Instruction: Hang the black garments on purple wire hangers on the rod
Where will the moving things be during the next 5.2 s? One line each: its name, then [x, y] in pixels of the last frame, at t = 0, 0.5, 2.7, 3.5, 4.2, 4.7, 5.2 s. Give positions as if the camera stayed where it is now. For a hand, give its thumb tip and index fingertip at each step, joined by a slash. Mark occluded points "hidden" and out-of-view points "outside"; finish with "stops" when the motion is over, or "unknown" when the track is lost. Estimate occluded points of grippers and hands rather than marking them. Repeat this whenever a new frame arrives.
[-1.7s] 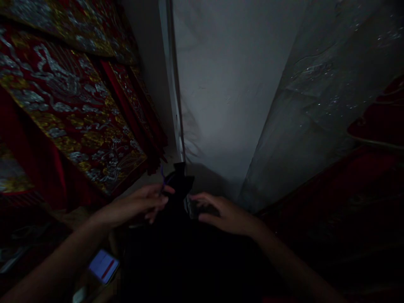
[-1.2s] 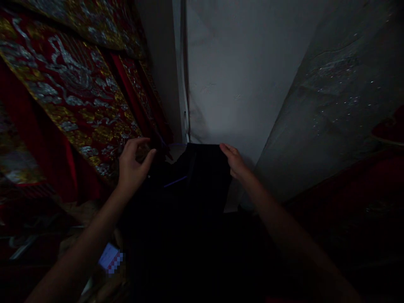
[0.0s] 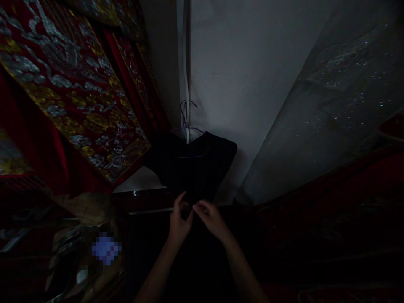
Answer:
black garment: [193, 192] [194, 193] [193, 201] [197, 207] [186, 205] [196, 191] [196, 192]
left hand: [191, 210]/[185, 194] [193, 215]/[186, 204] [163, 188]/[165, 188] [181, 211]/[183, 205] [157, 153]/[160, 144] [152, 138]/[152, 138] [162, 141]/[164, 140]
right hand: [196, 203]/[197, 207] [192, 207]/[194, 212] [200, 197]/[202, 205] [200, 161]/[193, 150] [206, 161]/[204, 163] [227, 138]/[228, 143] [241, 136]/[226, 145]

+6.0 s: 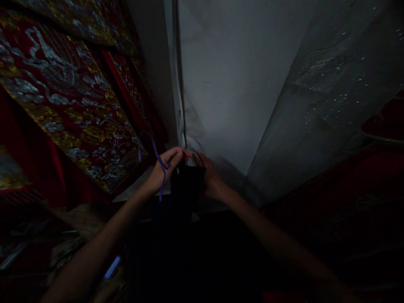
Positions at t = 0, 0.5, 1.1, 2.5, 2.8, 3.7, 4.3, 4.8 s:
black garment: [177, 215] [183, 204] [184, 196] [181, 199] [183, 199] [189, 199] [186, 195] [192, 203]
purple wire hanger: [163, 168] [202, 141] [186, 130] [185, 139] stops
right hand: [193, 185]/[193, 156] [227, 171]/[229, 154] [218, 161]/[220, 141] [184, 218]/[184, 214] [195, 215]/[201, 219] [190, 225]/[194, 234] [193, 158]/[192, 165] [195, 160]/[195, 168]

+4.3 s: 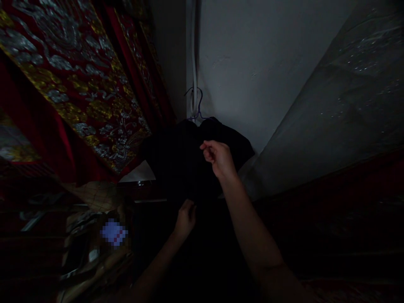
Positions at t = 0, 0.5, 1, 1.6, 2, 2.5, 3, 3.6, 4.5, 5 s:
black garment: [193, 181] [200, 189] [190, 179] [199, 192] [194, 216] [207, 214] [194, 210] [197, 204] [195, 204] [213, 188]
left hand: [194, 206]/[197, 210] [201, 144]/[204, 145] unknown
right hand: [204, 143]/[202, 150] [206, 145]/[205, 154] [204, 179]/[203, 188] [222, 179]/[218, 185] [201, 190]/[200, 187] [207, 164]/[204, 165] [217, 150]/[217, 155] [221, 150]/[223, 157] [221, 154]/[217, 145] unknown

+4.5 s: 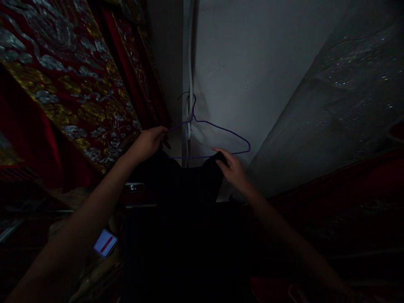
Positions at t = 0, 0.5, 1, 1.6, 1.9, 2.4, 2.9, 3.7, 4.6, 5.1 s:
black garment: [189, 210] [208, 193] [202, 190] [192, 209] [167, 212] [185, 189] [194, 190] [187, 188] [194, 191] [186, 186]
purple wire hanger: [193, 130] [195, 119] [195, 123] [185, 152] [162, 178] [179, 116] [190, 123] stops
left hand: [164, 135]/[170, 133] [167, 133]/[169, 133] [165, 136]/[163, 136] [181, 145]/[195, 152] [170, 189]/[171, 192] [151, 147]/[155, 139] [185, 192]/[184, 192] [187, 209]/[187, 205] [185, 172]/[186, 159] [172, 133]/[171, 134]

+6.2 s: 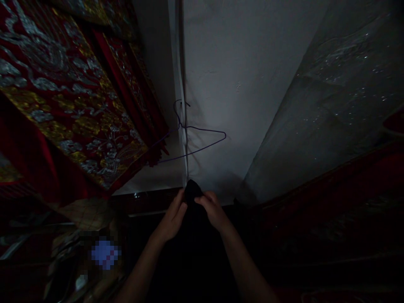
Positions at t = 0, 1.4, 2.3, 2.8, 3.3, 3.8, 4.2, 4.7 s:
black garment: [193, 223] [188, 208] [197, 195] [199, 196] [193, 200] [182, 206] [162, 230] [182, 187]
purple wire hanger: [183, 135] [186, 134] [183, 131] [185, 131] [183, 133] [149, 147] [160, 170] [202, 118]
left hand: [187, 203]/[190, 193] [145, 169]/[145, 176] [148, 151]/[152, 150] [155, 144]/[158, 149] [158, 143]/[160, 145] [151, 146]/[154, 146] [188, 159]/[186, 164] [147, 179]/[164, 174]
right hand: [195, 197]/[197, 205] [208, 156]/[215, 163] [225, 136]/[225, 143] unknown

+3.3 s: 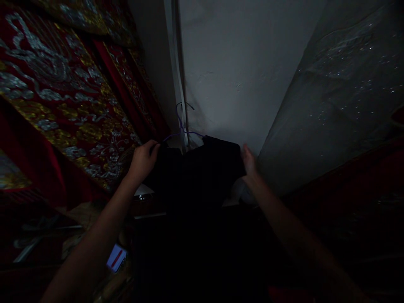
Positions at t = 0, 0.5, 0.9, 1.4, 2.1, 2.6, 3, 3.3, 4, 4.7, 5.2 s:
black garment: [196, 200] [185, 207] [165, 232] [184, 188] [179, 193] [178, 196] [181, 194] [191, 195] [191, 194] [183, 193] [189, 199]
purple wire hanger: [183, 134] [150, 149] [160, 172] [202, 119] [187, 131] stops
left hand: [159, 145]/[161, 147] [152, 148]/[155, 148] [189, 160]/[187, 165] [150, 180]/[166, 175] [177, 203]/[172, 199] [177, 208]/[172, 203] [170, 209]/[149, 205] [196, 221]/[190, 211] [193, 222]/[195, 221] [193, 210]/[191, 210] [188, 155]/[190, 157]
right hand: [236, 140]/[224, 144] [215, 177]/[202, 173] [195, 189]/[195, 158] [218, 152]/[231, 129] [191, 190]/[191, 186] [184, 175]/[183, 178] [194, 200]/[192, 197] [192, 219]/[187, 207] [194, 211]/[199, 221] [195, 151]/[192, 155] [193, 157]/[194, 163]

